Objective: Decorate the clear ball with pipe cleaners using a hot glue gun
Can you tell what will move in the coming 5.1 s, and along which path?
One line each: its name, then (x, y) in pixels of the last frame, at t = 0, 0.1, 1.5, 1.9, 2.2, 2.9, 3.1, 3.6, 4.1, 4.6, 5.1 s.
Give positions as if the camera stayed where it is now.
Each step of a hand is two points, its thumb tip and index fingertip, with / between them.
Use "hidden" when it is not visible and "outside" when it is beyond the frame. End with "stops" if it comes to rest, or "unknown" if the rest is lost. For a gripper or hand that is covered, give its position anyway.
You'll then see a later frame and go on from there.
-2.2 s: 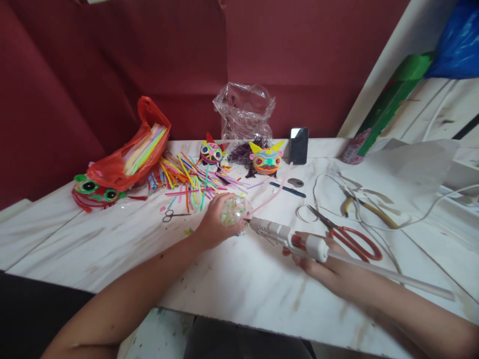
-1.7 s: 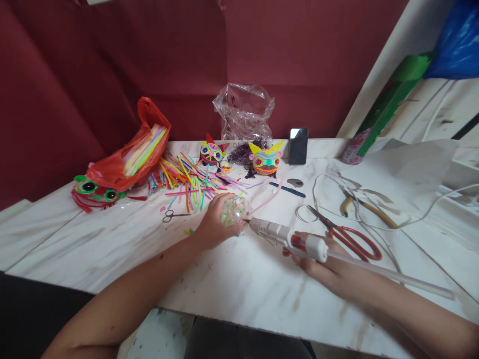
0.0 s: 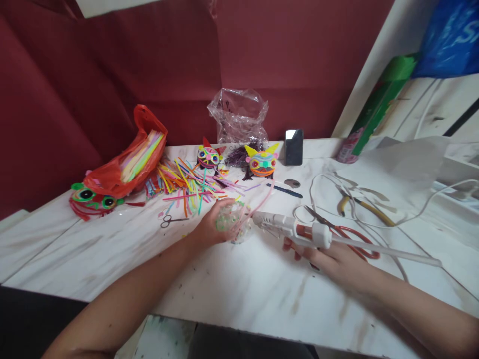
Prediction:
white hot glue gun: (296, 230) (294, 235) (313, 210) (315, 217) stops
pink pipe cleaner: (260, 204) (269, 203) (250, 199) (249, 211) (243, 217) (247, 219) (247, 219) (246, 219) (245, 225) stops
left hand: (237, 235)/(234, 203) (237, 234)/(233, 203) (231, 221)/(227, 197) (234, 228)/(231, 201) stops
right hand: (297, 246)/(286, 251) (297, 249)/(285, 255) (314, 216)/(321, 220) (257, 223)/(250, 212) (241, 221)/(244, 223) (245, 221)/(245, 220) (245, 222)/(245, 220) (245, 222)/(246, 224) stops

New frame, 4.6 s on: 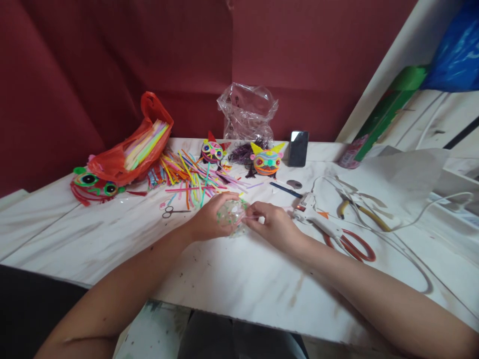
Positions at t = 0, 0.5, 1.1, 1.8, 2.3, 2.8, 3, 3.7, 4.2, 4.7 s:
pink pipe cleaner: (247, 218) (246, 218) (244, 219) (248, 220) (246, 218) (243, 217) (243, 217) (244, 215) (244, 212) (242, 185)
left hand: (235, 225)/(239, 199) (239, 224)/(240, 201) (239, 224)/(237, 205) (242, 229)/(242, 202) (241, 225)/(240, 197) (241, 225)/(238, 200) (241, 225)/(238, 201) (241, 222)/(233, 198) (241, 220)/(233, 198) (226, 203)/(226, 190)
right hand: (247, 219)/(249, 222) (245, 219)/(249, 222) (246, 219)/(248, 222) (248, 221)/(250, 222) (249, 218)/(251, 221) (250, 219)/(249, 221) (249, 218)/(249, 221) (249, 216)/(249, 219) (248, 214)/(247, 218) (293, 184)/(288, 179)

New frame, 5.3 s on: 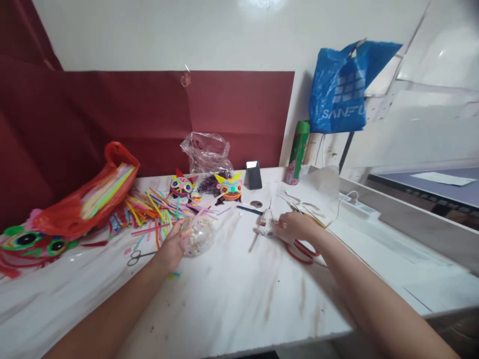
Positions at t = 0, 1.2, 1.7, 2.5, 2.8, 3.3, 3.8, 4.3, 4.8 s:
white hot glue gun: (273, 228) (250, 237) stops
pink pipe cleaner: (202, 213) (212, 212) (215, 220) stops
left hand: (191, 230)/(190, 221) (200, 238)/(197, 223) (204, 242)/(200, 224) stops
right hand: (277, 231)/(282, 227) (247, 254)/(241, 255) (246, 256)/(242, 261) (246, 258)/(244, 265) (246, 257)/(243, 264) (247, 253)/(248, 263) (247, 252)/(249, 265) stops

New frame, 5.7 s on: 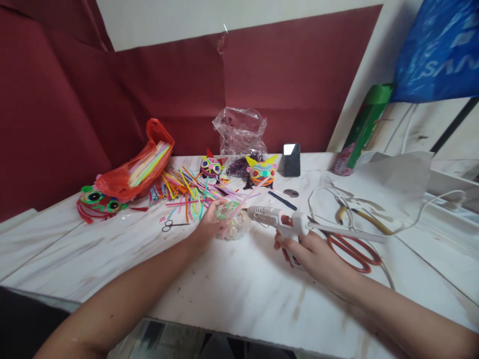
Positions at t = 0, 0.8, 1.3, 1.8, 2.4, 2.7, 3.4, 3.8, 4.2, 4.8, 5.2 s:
clear ball with confetti: (232, 219) (232, 219) (231, 220) (228, 217) (224, 213) (228, 218) (234, 225) (235, 227) stops
white hot glue gun: (282, 219) (279, 227) (281, 226) (333, 189) (313, 213) stops
pink pipe cleaner: (245, 200) (246, 200) (245, 201) (235, 192) (222, 181) (248, 204) (248, 226) (247, 228) (247, 231) (246, 230) (245, 234)
right hand: (278, 237)/(278, 254) (276, 247)/(276, 259) (276, 242)/(277, 257) (323, 200)/(324, 207) (317, 215)/(331, 220) (289, 209)/(285, 202) (252, 229)/(252, 231) (252, 230)/(252, 232) (251, 232)/(251, 233) (251, 232)/(252, 235) (249, 236)/(251, 240)

